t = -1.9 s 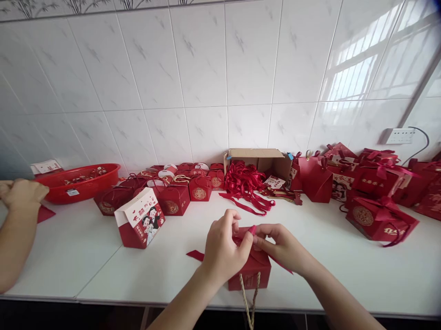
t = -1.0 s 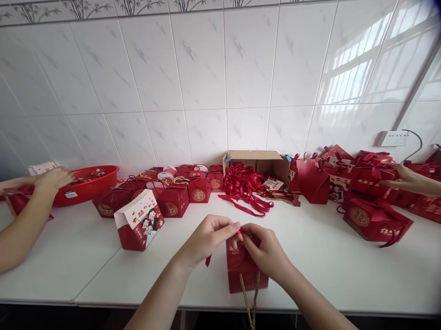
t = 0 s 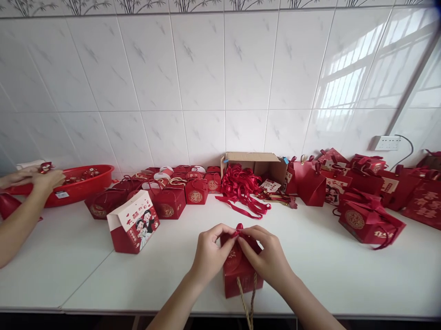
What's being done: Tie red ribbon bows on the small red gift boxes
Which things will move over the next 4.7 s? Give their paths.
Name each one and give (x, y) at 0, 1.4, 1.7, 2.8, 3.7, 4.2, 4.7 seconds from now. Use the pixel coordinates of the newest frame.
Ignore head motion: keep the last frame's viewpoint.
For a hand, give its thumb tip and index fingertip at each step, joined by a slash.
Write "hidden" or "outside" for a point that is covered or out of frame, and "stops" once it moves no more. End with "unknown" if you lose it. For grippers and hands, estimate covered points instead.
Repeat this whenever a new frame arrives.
red satin ribbon: (239, 231) (241, 247) (242, 246) (240, 246) stops
left hand: (236, 235)/(237, 237) (234, 237)/(239, 242) (235, 238)/(239, 243) (234, 242)/(228, 245) (231, 235)/(228, 241) (241, 241)/(230, 242) (243, 248)/(229, 245)
right hand: (242, 238)/(236, 236) (249, 243)/(263, 263) (247, 239)/(237, 236) (249, 231)/(252, 238) (245, 233)/(250, 237) (245, 231)/(248, 234) (250, 232)/(255, 237)

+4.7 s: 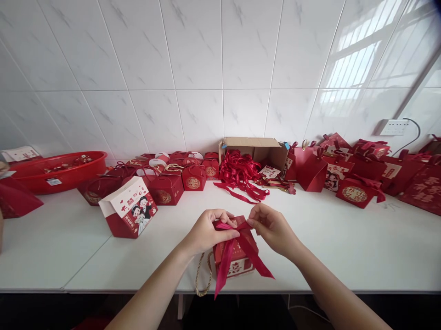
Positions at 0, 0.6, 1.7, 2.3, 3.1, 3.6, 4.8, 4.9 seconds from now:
left hand: (240, 234)/(226, 231) (241, 227)/(221, 231) (235, 224)/(227, 237) (228, 221)/(225, 231) (225, 221)/(221, 232) (227, 223)/(222, 235) (239, 224)/(236, 230) (239, 224)/(234, 232)
right hand: (248, 218)/(253, 223) (246, 216)/(249, 219) (249, 228)/(244, 225) (251, 232)/(245, 226) (252, 227)/(233, 227) (251, 231)/(231, 232) (251, 216)/(253, 227) (253, 217)/(256, 229)

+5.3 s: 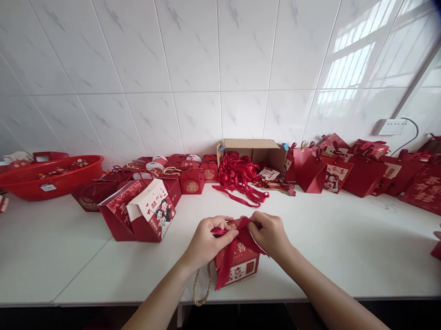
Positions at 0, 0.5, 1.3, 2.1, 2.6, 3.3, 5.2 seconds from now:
red gift box with rope handle: (236, 259) (236, 260) (416, 194) hidden hidden hidden hidden
red satin ribbon: (238, 232) (235, 240) (430, 181) hidden hidden hidden hidden
left hand: (237, 231)/(231, 239) (227, 217)/(231, 230) (172, 262)/(167, 251) (171, 260)/(157, 249) (171, 262)/(156, 251) (172, 263)/(156, 251) (149, 232)/(129, 228)
right hand: (254, 223)/(256, 233) (264, 277)/(251, 211) (317, 248)/(323, 237) (257, 274)/(260, 248) (258, 273)/(261, 249) (258, 271)/(261, 249) (256, 274)/(257, 249)

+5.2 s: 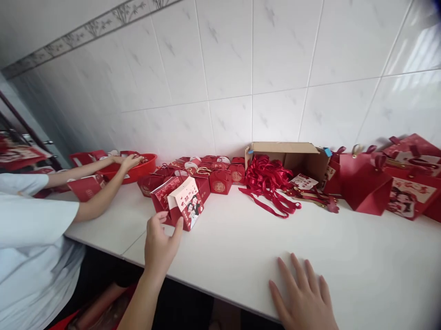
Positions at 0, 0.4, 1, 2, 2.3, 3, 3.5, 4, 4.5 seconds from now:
cream and red cartoon couple gift box: (186, 204) (191, 202) (218, 207) (226, 218) (227, 216) (211, 207) (203, 198) stops
tan handle strap: hidden hidden hidden hidden hidden hidden (240, 212) (230, 226) (227, 223)
left hand: (181, 219)/(168, 212) (186, 196)/(169, 187) (202, 192)/(181, 183) (222, 201)/(220, 202) (222, 200)/(219, 203) (205, 198)/(198, 195) (210, 214)/(212, 209) (225, 224)/(229, 227) (220, 219)/(220, 220)

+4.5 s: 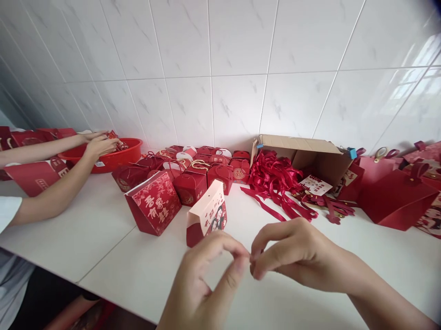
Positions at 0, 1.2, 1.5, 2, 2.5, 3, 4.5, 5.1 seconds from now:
cream and red cartoon couple gift box: (208, 214) (236, 242) (239, 243) (244, 242) (245, 232) (256, 230) (257, 239) (261, 234)
tan handle strap: (252, 264) (246, 242) (245, 243) (253, 236) (254, 225) (234, 223) (242, 272) (246, 290)
left hand: (240, 256)/(239, 256) (234, 219)/(232, 224) (237, 219)/(236, 225) (242, 218)/(239, 223) (252, 232)/(225, 206) (230, 224)/(222, 228) (247, 256)/(256, 251) (245, 267)/(255, 259)
right hand: (264, 268)/(255, 290) (243, 228)/(248, 230) (244, 224)/(244, 224) (245, 219)/(244, 221) (246, 215)/(256, 212) (258, 211)/(265, 210) (268, 250)/(261, 250) (270, 257)/(262, 257)

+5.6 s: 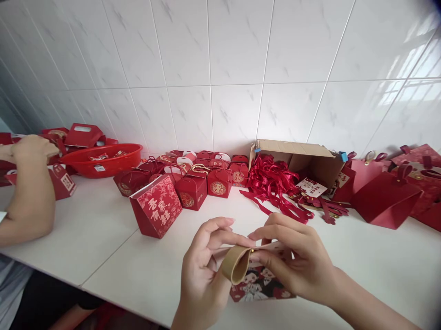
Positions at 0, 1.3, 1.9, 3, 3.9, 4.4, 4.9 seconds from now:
cream and red cartoon couple gift box: (262, 275) (366, 202) (393, 218) stops
tan handle strap: (236, 264) (354, 166) (389, 192) stops
red floral gift box with gold characters: (156, 206) hidden (251, 242) (246, 251) (245, 251) (244, 252) (249, 249)
dark red handle strap: hidden hidden hidden hidden hidden (317, 177) (291, 247)
right hand: (258, 252)/(251, 243) (364, 186)/(376, 192) (273, 234)/(262, 193) (313, 202)/(311, 193) (319, 186)/(316, 184) (309, 177)/(307, 177) (307, 240)/(292, 251)

